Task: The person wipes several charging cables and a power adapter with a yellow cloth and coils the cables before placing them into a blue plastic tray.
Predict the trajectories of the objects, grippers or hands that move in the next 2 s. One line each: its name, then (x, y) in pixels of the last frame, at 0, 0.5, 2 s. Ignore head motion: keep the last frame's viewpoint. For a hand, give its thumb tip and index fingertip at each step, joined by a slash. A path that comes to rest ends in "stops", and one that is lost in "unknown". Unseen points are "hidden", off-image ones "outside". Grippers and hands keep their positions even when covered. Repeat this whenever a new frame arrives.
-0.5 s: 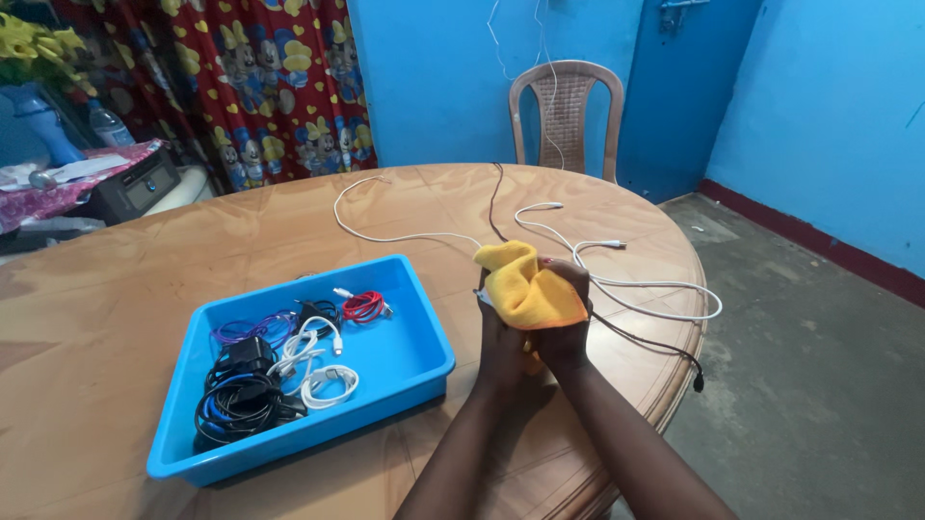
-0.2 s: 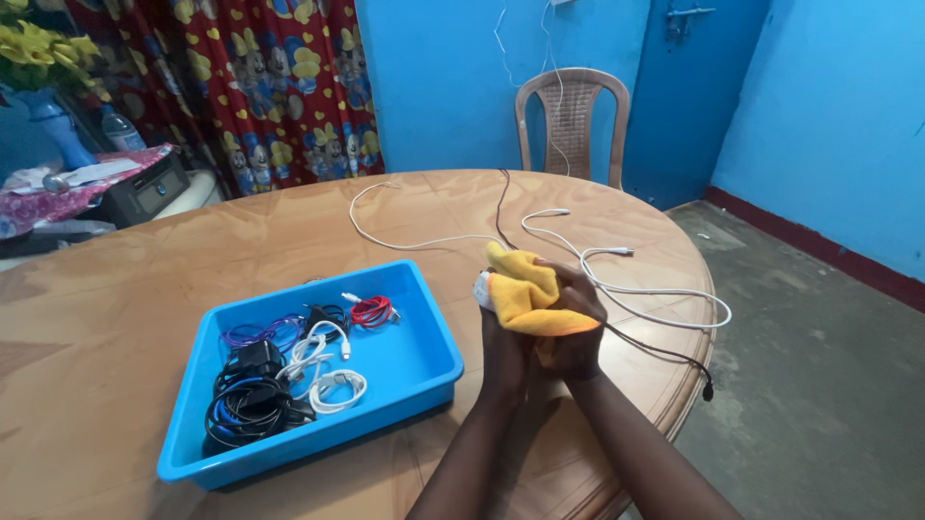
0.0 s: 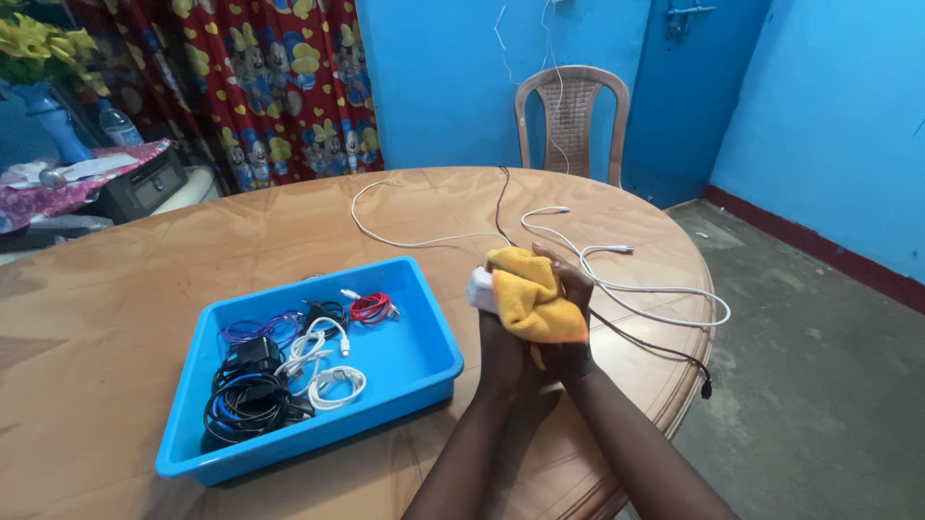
yellow cloth: (532, 296) (527, 291) (529, 270)
white power adapter with cable: (483, 290) (489, 301) (507, 379)
left hand: (512, 285)/(518, 265) (525, 300)/(490, 270) (566, 324)/(576, 293)
right hand: (508, 317)/(550, 275) (503, 325)/(544, 263) (558, 287)/(539, 289)

